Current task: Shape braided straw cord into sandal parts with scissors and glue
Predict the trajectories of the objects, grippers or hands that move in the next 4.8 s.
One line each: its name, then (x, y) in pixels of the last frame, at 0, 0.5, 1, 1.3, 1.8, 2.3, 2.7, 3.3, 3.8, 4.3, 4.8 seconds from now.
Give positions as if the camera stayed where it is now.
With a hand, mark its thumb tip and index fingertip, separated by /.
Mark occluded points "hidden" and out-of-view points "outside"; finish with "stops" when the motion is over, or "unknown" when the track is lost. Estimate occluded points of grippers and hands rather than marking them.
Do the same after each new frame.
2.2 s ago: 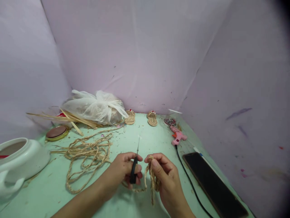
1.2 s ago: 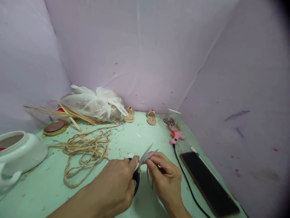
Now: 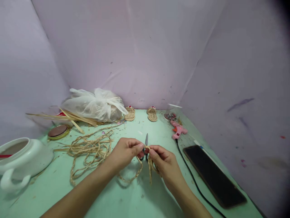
braided straw cord: (148, 160) (148, 157) (151, 163) (153, 163) (164, 156) (166, 156) (163, 160) (164, 156) (164, 158) (162, 162) (162, 166)
left hand: (145, 145)/(144, 153) (151, 151)/(141, 159) (156, 154)/(150, 161) (158, 163)/(152, 158) (153, 158)/(150, 162) (99, 115)/(95, 116) (138, 156)/(151, 148) (150, 161)/(149, 169) (158, 168)/(151, 176) (158, 167)/(160, 168) (158, 172)/(161, 170)
right hand: (149, 150)/(144, 150) (150, 152)/(150, 145) (155, 151)/(148, 146) (155, 149)/(151, 148) (170, 141)/(169, 138) (172, 140)/(173, 138) (168, 146)/(169, 142) (173, 141)/(173, 139) (173, 142)/(174, 141) (169, 143)/(170, 143) (161, 149)/(163, 149)

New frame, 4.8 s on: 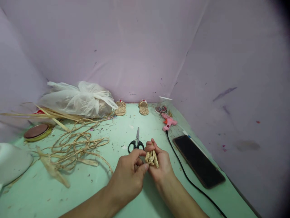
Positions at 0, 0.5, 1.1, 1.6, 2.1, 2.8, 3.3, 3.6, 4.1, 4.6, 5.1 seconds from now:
braided straw cord: (151, 158) (147, 157) (143, 149) (143, 152) (148, 150) (152, 153) (149, 163) (140, 170) (141, 170) (138, 176) (137, 176)
left hand: (147, 165)/(150, 161) (147, 161)/(145, 165) (139, 151)/(137, 149) (141, 152)/(135, 155) (138, 154)/(137, 160) (142, 159)/(137, 163) (130, 161)/(130, 164) (125, 162)/(122, 165) (124, 165)/(123, 167) (123, 159)/(119, 164) (121, 153)/(110, 159)
right hand: (151, 141)/(153, 141) (157, 140)/(149, 139) (147, 142)/(142, 139) (146, 145)/(141, 141) (156, 138)/(154, 135) (161, 135)/(162, 136) (144, 143)/(144, 141) (131, 151)/(129, 151) (129, 159)/(130, 155) (124, 175)/(130, 171) (129, 171)/(131, 169)

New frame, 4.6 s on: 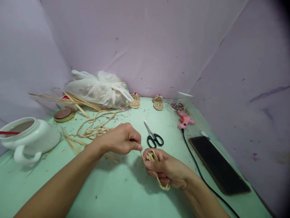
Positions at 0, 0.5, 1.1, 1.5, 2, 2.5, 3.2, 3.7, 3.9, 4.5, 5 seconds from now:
black-handled scissors: (153, 136) (153, 136) (153, 136) (156, 140) (139, 115) (102, 105) (139, 146) stops
braided straw cord: (155, 167) (155, 167) (153, 163) (147, 172) (156, 169) (155, 164) (165, 157) (163, 155) stops
left hand: (141, 148)/(135, 152) (139, 143)/(128, 146) (140, 139)/(134, 145) (159, 135)/(151, 137) (140, 120)/(139, 111) (115, 115)/(112, 101) (133, 156)/(138, 139) (132, 158)/(140, 139) (131, 157)/(139, 138) (131, 157)/(140, 137) (131, 159)/(142, 142)
right hand: (143, 163)/(147, 161) (147, 161)/(147, 159) (143, 158)/(144, 157) (139, 178)/(135, 174) (143, 163)/(140, 160) (142, 151)/(137, 150) (154, 137)/(157, 143) (152, 139)/(150, 140) (148, 143)/(150, 141) (149, 142)/(150, 142) (152, 142)/(151, 141)

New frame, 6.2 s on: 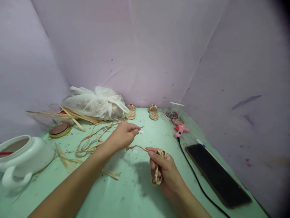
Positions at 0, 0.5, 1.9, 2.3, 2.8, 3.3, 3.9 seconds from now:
black-handled scissors: (137, 129) (137, 129) (137, 129) (137, 129) (137, 129) (128, 131) (117, 124)
braided straw cord: (158, 168) (157, 167) (143, 183) (146, 177) stops
left hand: (136, 130)/(137, 133) (133, 147)/(135, 148) (128, 170)/(131, 172) (128, 165)/(129, 168) (133, 155)/(129, 159) (122, 141)/(126, 136) (123, 123)/(119, 128)
right hand: (149, 150)/(146, 150) (148, 150)/(146, 149) (130, 181)/(136, 181) (133, 167)/(134, 167) (135, 164)/(136, 166) stops

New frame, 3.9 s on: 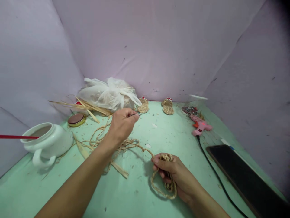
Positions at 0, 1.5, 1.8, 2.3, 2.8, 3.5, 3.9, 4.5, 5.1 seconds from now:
black-handled scissors: (133, 115) (153, 149) (147, 153) (155, 159) (153, 158) (154, 157) (145, 145) (133, 139) (140, 145)
braided straw cord: (164, 176) (174, 165) (179, 166) (180, 163) (181, 161) (181, 163) (176, 171) (170, 163) (168, 173)
left hand: (138, 115)/(134, 120) (148, 155)/(156, 140) (158, 161)/(158, 157) (147, 167)/(152, 148) (141, 166)/(152, 149) (140, 166)/(153, 154) (147, 147)/(146, 138) (139, 144)/(138, 134) (147, 153)/(146, 143)
right hand: (151, 158)/(154, 162) (163, 148)/(162, 150) (165, 149)/(164, 149) (165, 149)/(170, 153) (166, 149)/(170, 150) (167, 149)/(171, 151) (166, 153)/(165, 151) (171, 164)/(159, 159) (151, 164)/(151, 169)

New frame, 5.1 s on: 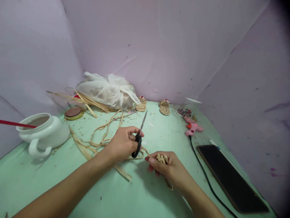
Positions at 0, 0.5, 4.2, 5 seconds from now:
black-handled scissors: (139, 139) (138, 140) (143, 120) (137, 117)
braided straw cord: (162, 165) (157, 174) (172, 164) (170, 163)
left hand: (144, 147)/(144, 138) (139, 147)/(141, 142) (138, 120)/(141, 118) (139, 122)/(143, 118)
right hand: (147, 157)/(146, 162) (145, 164)/(145, 167) (164, 143)/(165, 142) (163, 144)/(163, 142)

